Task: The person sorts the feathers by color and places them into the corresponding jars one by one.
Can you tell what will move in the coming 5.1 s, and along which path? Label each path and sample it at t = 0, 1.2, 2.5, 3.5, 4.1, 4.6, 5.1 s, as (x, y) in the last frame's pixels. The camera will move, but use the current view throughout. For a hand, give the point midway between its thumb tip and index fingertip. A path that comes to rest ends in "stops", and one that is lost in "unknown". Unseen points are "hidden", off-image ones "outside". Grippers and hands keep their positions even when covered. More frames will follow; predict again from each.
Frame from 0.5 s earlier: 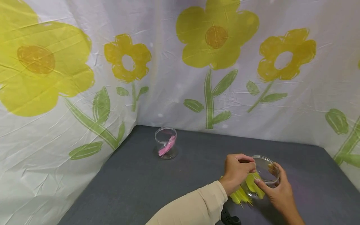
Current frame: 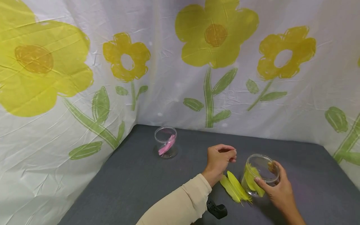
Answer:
yellow feather: (237, 186) (238, 187) (247, 151) (264, 169) (255, 175) stops
left hand: (232, 151) (227, 173) (233, 137) (256, 156) (254, 155) (242, 144) (225, 149)

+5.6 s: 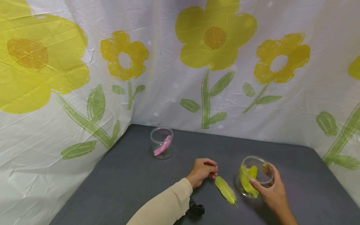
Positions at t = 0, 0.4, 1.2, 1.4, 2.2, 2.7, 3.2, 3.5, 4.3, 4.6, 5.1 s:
yellow feather: (226, 190) (226, 190) (229, 195) (229, 196) (228, 197) (229, 200) (230, 194) (227, 173) (244, 159) (248, 164) (249, 176)
left hand: (214, 168) (216, 172) (220, 178) (220, 180) (218, 176) (220, 183) (219, 179) (214, 162) (229, 146) (236, 150) (248, 159)

